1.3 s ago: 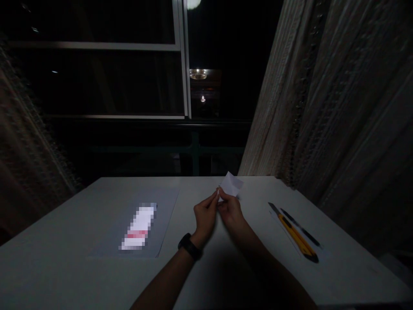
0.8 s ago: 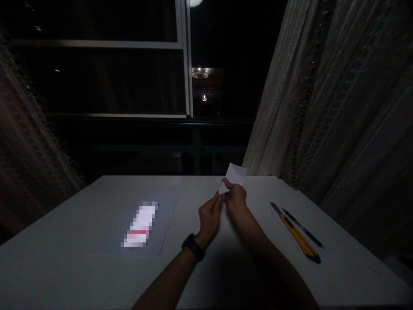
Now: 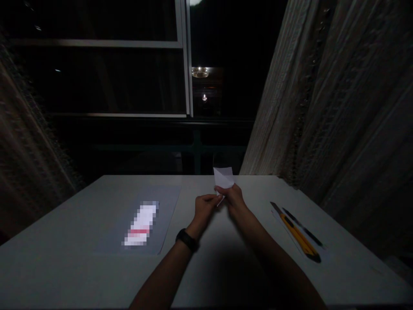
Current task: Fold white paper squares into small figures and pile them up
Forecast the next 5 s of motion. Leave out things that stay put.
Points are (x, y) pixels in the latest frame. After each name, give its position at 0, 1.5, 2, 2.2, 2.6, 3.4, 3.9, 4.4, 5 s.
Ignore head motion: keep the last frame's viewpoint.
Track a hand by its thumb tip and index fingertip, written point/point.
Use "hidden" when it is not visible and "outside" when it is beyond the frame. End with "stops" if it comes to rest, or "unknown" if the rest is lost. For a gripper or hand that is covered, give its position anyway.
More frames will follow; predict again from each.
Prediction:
folded white paper square: (223, 179) (228, 190) (233, 184) (233, 184) (234, 183) (234, 184) (236, 184) (235, 183) (224, 191)
left hand: (221, 197)/(222, 200) (223, 198)/(222, 207) (224, 199)/(224, 192) (222, 198)/(223, 192) (222, 199)/(223, 192) (224, 201)/(225, 194) (225, 202)/(225, 194) (225, 198)/(224, 195) (231, 209)/(230, 214)
right hand: (217, 187)/(221, 183) (227, 191)/(227, 192) (231, 188)/(230, 188) (230, 188)/(231, 188) (231, 188)/(232, 187) (232, 189)/(233, 186) (232, 190)/(235, 188) (232, 188)/(234, 187) (222, 199)/(222, 195)

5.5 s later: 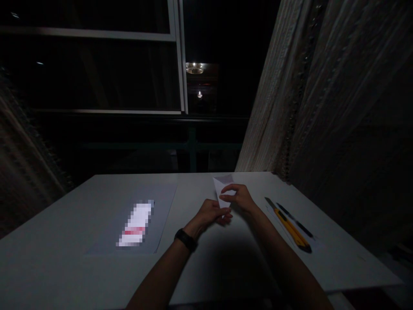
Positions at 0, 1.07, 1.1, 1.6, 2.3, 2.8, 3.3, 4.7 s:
folded white paper square: (223, 189) (227, 191) (227, 191) (226, 190) (242, 181) (234, 184) (219, 183) (223, 185)
left hand: (231, 210)/(228, 213) (233, 211)/(226, 215) (233, 211)/(226, 215) (232, 205)/(227, 210) (221, 199)/(221, 205) (230, 204)/(229, 212) (224, 198)/(223, 203) (227, 200)/(225, 205)
right hand: (222, 197)/(223, 192) (225, 196)/(226, 189) (225, 196)/(226, 189) (223, 195)/(223, 189) (237, 183)/(240, 175) (229, 189)/(230, 181) (227, 192)/(230, 173) (225, 195)/(231, 198)

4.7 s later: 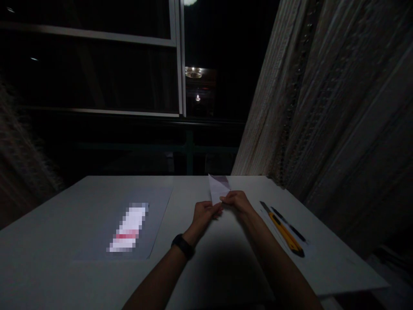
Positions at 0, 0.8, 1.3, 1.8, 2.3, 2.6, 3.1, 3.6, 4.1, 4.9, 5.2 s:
folded white paper square: (218, 189) (217, 191) (214, 196) (216, 204) (228, 204) (225, 221) (226, 229) (225, 230) (223, 229) (219, 206) (212, 206)
left hand: (222, 204)/(220, 208) (222, 206)/(219, 211) (209, 192)/(212, 194) (212, 205)/(215, 206) (201, 205)/(202, 204) (223, 211)/(222, 214) (221, 215)/(220, 221) (219, 219)/(217, 226) (217, 218)/(219, 222) (210, 200)/(212, 198) (208, 190)/(210, 196)
right hand: (220, 199)/(226, 202) (224, 194)/(228, 196) (222, 199)/(215, 198) (224, 202)/(218, 203) (232, 202)/(229, 205) (223, 211)/(223, 215) (229, 222)/(228, 225) (233, 224)/(231, 226) (224, 222)/(224, 224) (226, 202)/(225, 206) (219, 203)/(219, 205)

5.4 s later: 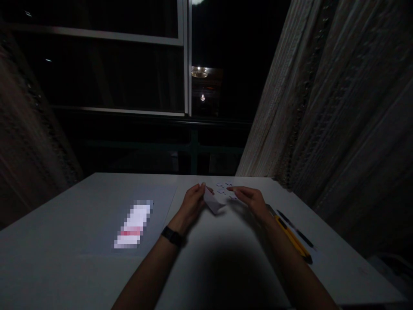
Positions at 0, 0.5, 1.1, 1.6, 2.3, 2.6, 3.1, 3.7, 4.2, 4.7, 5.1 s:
folded white paper square: (212, 201) (202, 210) (215, 200) (215, 206) (218, 213) (220, 213) (221, 212) (217, 204) (217, 203) (218, 209) (219, 210)
left hand: (206, 185)/(209, 191) (200, 187)/(203, 194) (214, 206)/(211, 190) (212, 209)/(216, 196) (216, 208)/(218, 196) (213, 205)/(212, 199) (206, 206)/(209, 204) (212, 202)/(212, 204) (213, 202)/(211, 193) (212, 204)/(214, 198) (214, 205)/(216, 200)
right hand: (232, 193)/(228, 192) (203, 217)/(207, 211) (218, 203)/(220, 205) (216, 207)/(215, 206) (218, 204)/(218, 209) (219, 208)/(216, 205) (223, 209)/(220, 205) (222, 199)/(221, 206) (222, 198)/(221, 205) (223, 202)/(222, 193) (222, 205)/(220, 199)

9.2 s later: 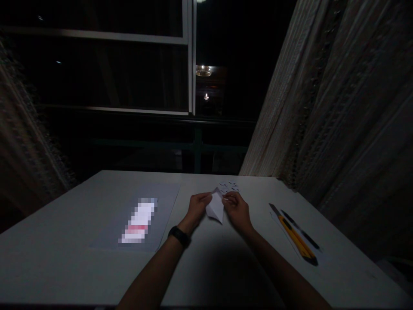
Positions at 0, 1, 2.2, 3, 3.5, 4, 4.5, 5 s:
folded white paper square: (216, 206) (220, 209) (217, 213) (215, 217) (213, 216) (214, 219) (220, 219) (219, 212)
left hand: (214, 198)/(215, 194) (216, 200)/(220, 197) (218, 199)/(219, 198) (219, 200)/(217, 201) (217, 198)/(214, 203) (218, 199)/(214, 206) (221, 203)/(219, 210) (217, 199)/(215, 203)
right hand: (224, 201)/(225, 195) (227, 201)/(224, 197) (221, 203)/(222, 202) (218, 209)/(220, 203) (217, 208)/(223, 214) (218, 206)/(225, 216) (223, 200)/(224, 207) (227, 196)/(225, 198)

